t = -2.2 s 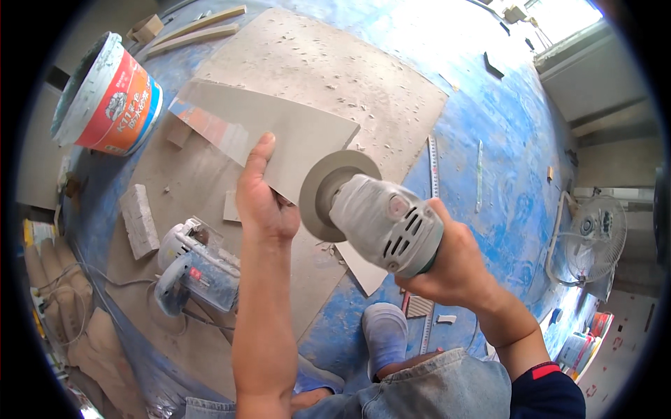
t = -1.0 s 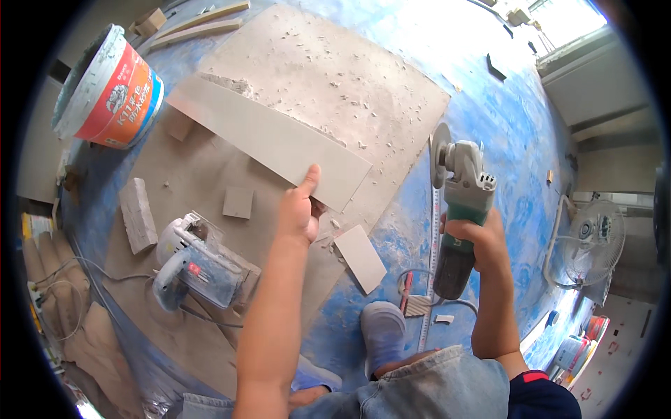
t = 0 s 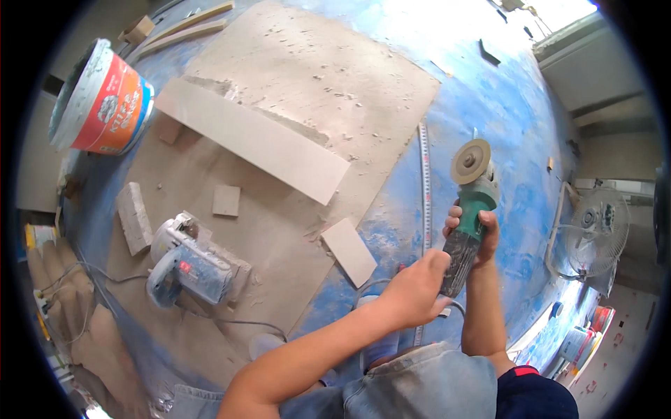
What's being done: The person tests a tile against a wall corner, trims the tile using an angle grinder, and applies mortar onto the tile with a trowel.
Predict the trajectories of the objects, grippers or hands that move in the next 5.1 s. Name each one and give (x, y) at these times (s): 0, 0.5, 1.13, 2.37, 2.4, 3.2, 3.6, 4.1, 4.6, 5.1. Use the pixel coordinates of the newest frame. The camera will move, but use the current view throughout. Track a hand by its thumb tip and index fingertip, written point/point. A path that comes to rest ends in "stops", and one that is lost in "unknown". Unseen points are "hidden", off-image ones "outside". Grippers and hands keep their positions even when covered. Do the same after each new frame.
long narrow tile with ribbed back: (254, 139) (254, 139) (254, 139) outside hidden hidden hidden hidden hidden hidden
green angle grinder: (470, 215) (446, 207) (467, 173) (472, 166) (472, 166) (472, 166) (472, 166) hidden hidden hidden
left hand: (449, 301)/(444, 269) (460, 266)/(440, 251) (248, 140)/(247, 144) unknown
right hand: (483, 213)/(458, 199) (447, 208)/(447, 204) (462, 173)/(466, 173) unknown

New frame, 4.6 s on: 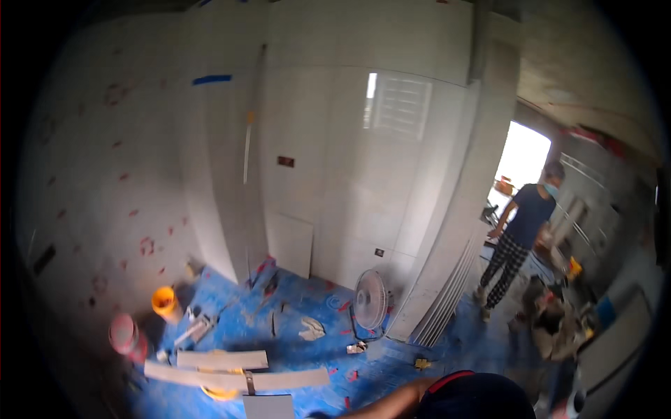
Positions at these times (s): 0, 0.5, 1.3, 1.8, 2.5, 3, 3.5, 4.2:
long narrow tile with ribbed back: (268, 407) (144, 362) (65, 294) (46, 302) (56, 287) (70, 300) (77, 299) (78, 305)
left hand: outside (159, 286)/(158, 290) (63, 298)/(66, 305) (46, 297)/(52, 298) (55, 288)/(59, 295) (81, 304)/(78, 304) (86, 304)/(81, 303) (86, 308)/(80, 307)
right hand: outside (157, 268)/(160, 279) (62, 289)/(64, 287) (43, 299)/(43, 295) (55, 278)/(54, 276) (74, 295)/(74, 292) (84, 303)/(84, 302) (83, 307)/(83, 306)

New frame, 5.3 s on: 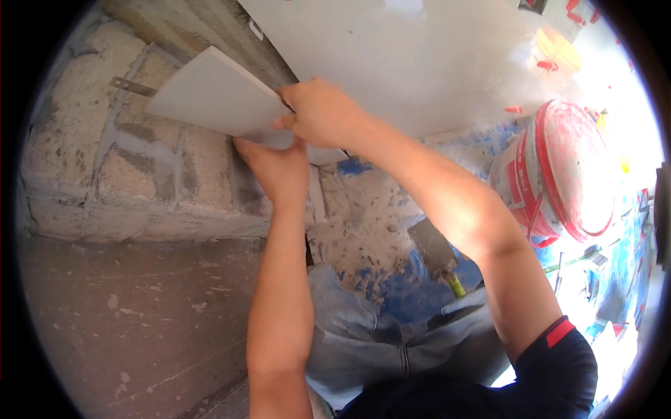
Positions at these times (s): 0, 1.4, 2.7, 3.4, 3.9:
long narrow tile with ribbed back: (236, 105) (237, 80) (241, 80) (247, 89) (265, 99)
left hand: (302, 121)/(250, 123) (290, 93)/(221, 115) (294, 99)/(231, 113) (297, 113)/(237, 122) (302, 109)/(241, 118)
right hand: (277, 124)/(285, 110) (368, 60)/(374, 63) (377, 51)/(389, 68) (376, 65)/(390, 79) (379, 67)/(391, 77)

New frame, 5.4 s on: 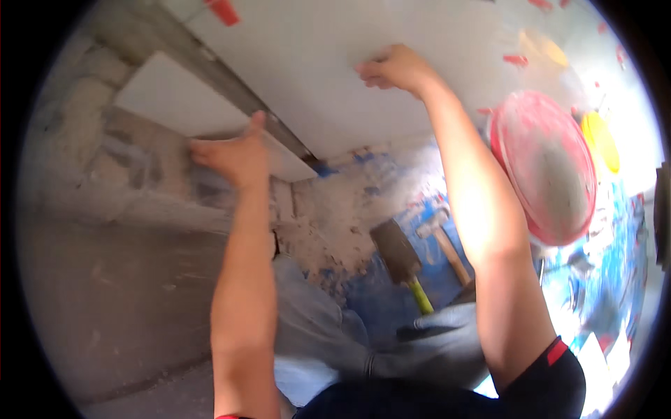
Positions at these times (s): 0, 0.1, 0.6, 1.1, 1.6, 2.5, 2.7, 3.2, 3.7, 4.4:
long narrow tile with ribbed back: (210, 120) (214, 126) (235, 228) (216, 223) (205, 203) (223, 207) (287, 195) (622, 85) (645, 183) (650, 253)
left hand: (263, 117)/(193, 139) (258, 121)/(193, 136) (259, 232)/(194, 210) (190, 243)/(162, 212) (155, 205)/(135, 189) (161, 192)/(135, 172) (170, 170)/(136, 143) unknown
right hand: (363, 72)/(369, 78) (377, 103)/(381, 107) (422, 185)/(420, 184) (315, 176)/(319, 177) (301, 160)/(305, 162) (320, 171)/(324, 174) (307, 179)/(317, 186) unknown

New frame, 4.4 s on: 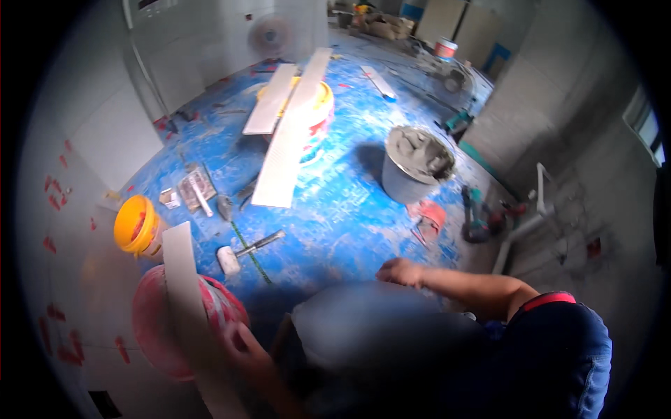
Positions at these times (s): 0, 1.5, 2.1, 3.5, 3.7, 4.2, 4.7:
long narrow tile with ribbed back: (191, 314) (191, 297) (216, 267) (191, 295) (181, 310) (193, 296) (189, 335)
trowel with lime-green handle: hidden (327, 286) (439, 149) (435, 163) (437, 166) (419, 167) (410, 156)
left hand: (244, 326)/(229, 323) (213, 306)/(192, 288) (252, 290)/(218, 270) (241, 404)/(237, 399) outside/(237, 418) (241, 413)/(235, 397) outside
right hand: (373, 271)/(374, 277) (336, 261)/(340, 258) (460, 142)/(463, 147) (438, 143)/(450, 147) (429, 143)/(437, 151) (413, 142)/(414, 146) (417, 144)/(420, 151)

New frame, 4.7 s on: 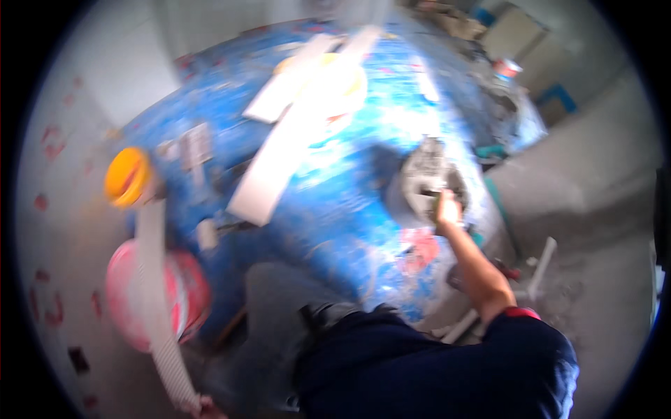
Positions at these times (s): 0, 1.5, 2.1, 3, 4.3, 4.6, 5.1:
long narrow tile with ribbed back: (155, 304) (156, 401) (159, 383) (159, 347) (167, 290) (170, 292) (171, 295)
trowel with lime-green handle: (434, 186) (184, 339) (148, 285) (254, 290) (447, 195) (457, 184) (465, 195)
left hand: (189, 402)/(189, 390) outside outside outside (181, 392)/(181, 386) (178, 384)/(180, 380) (186, 385)/(178, 382)
right hand: (441, 191)/(442, 197) (223, 359)/(221, 348) (183, 320)/(183, 305) (287, 332)/(283, 319) (447, 193)/(451, 204) (458, 184)/(460, 194) (475, 195)/(477, 190)

